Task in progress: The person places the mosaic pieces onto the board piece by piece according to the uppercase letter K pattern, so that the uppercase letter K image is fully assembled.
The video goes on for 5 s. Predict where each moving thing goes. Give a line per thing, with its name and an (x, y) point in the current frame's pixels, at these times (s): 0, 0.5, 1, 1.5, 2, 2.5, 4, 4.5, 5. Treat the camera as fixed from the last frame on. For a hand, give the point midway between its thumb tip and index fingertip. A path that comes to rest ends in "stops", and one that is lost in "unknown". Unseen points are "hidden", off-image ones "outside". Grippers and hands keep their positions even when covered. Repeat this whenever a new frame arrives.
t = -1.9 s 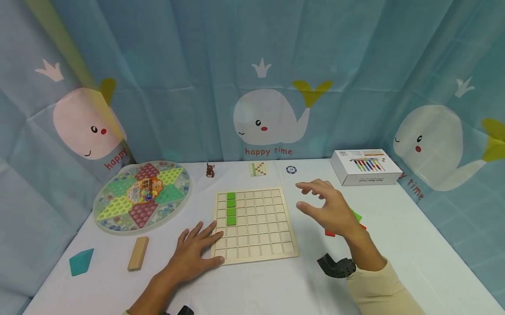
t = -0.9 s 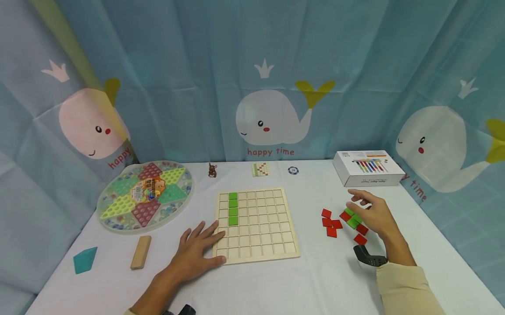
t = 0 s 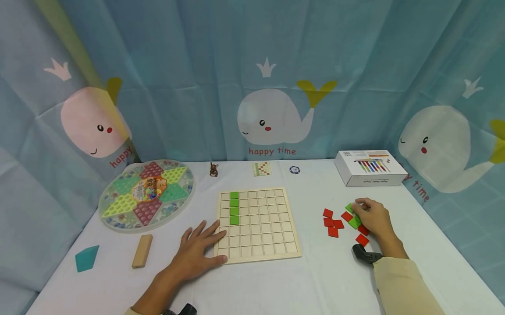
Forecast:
green square tile: (350, 207) (352, 206) (358, 200) (358, 194) (352, 190) (333, 189) (246, 216) (235, 226) (233, 230)
right hand: (351, 205) (350, 208) (357, 201) (357, 194) (352, 190) (331, 191) (240, 218) (228, 228) (227, 232)

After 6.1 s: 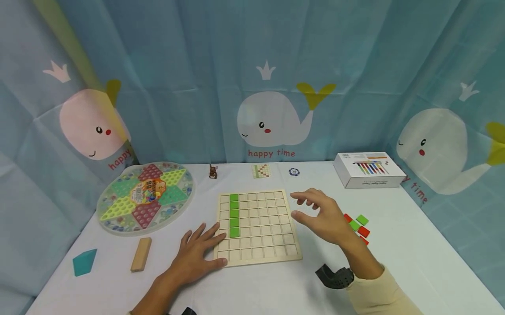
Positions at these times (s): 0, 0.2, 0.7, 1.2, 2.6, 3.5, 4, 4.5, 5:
green square tile: (354, 225) (354, 225) (354, 225) (354, 225) (367, 209) (341, 201) (311, 203) (273, 211) (245, 224)
right hand: (287, 206) (307, 203) (347, 209) (355, 220) (366, 210) (340, 203) (309, 207) (268, 215) (241, 227)

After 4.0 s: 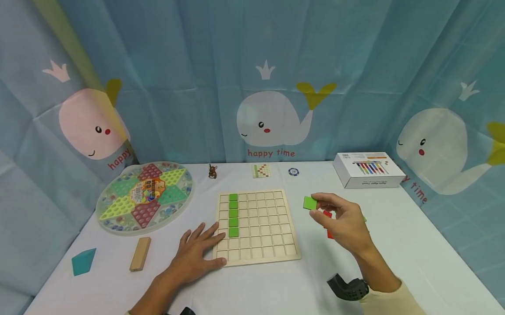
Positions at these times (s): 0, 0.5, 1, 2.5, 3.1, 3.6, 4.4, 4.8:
green square tile: (310, 203) (271, 211) (244, 223) (234, 243) stops
right hand: (307, 207) (267, 215) (240, 227) (233, 235) (294, 208) (342, 199) (362, 212) (362, 217)

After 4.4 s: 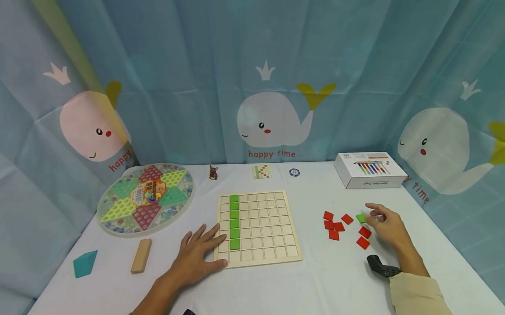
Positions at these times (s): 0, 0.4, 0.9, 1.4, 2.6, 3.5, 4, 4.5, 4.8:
green square tile: (361, 218) (363, 217) (366, 210) (366, 200) (294, 225) (244, 244) (237, 254) stops
right hand: (364, 213) (363, 218) (366, 214) (369, 200) (292, 226) (241, 248) (234, 257) (230, 258) (235, 250)

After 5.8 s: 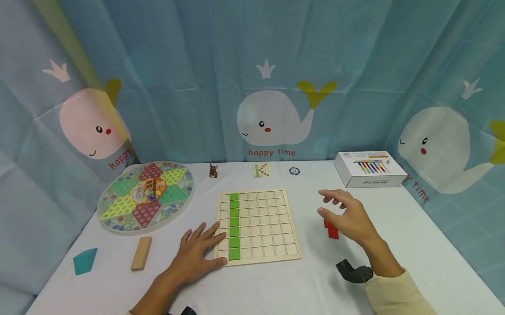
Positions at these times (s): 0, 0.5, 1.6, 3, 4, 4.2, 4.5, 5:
red square tile: (347, 218) (347, 218) (348, 209) (290, 184) (271, 193) stops
right hand: (315, 202) (341, 206) (348, 212) (287, 186) (267, 193) (266, 194) (271, 187) (295, 180)

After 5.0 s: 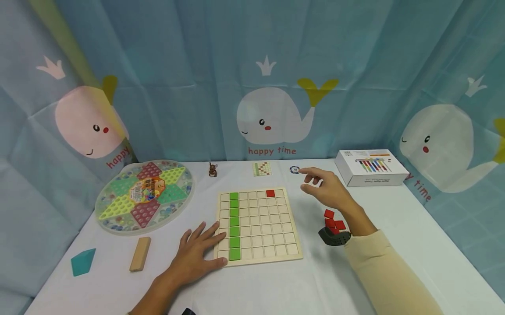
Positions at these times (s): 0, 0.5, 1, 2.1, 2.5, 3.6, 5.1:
red square tile: (340, 225) (340, 225) (340, 225) (345, 214) (347, 207) (308, 188) (264, 200)
right hand: (296, 180) (324, 192) (338, 209) (343, 216) (346, 209) (306, 190) (259, 201)

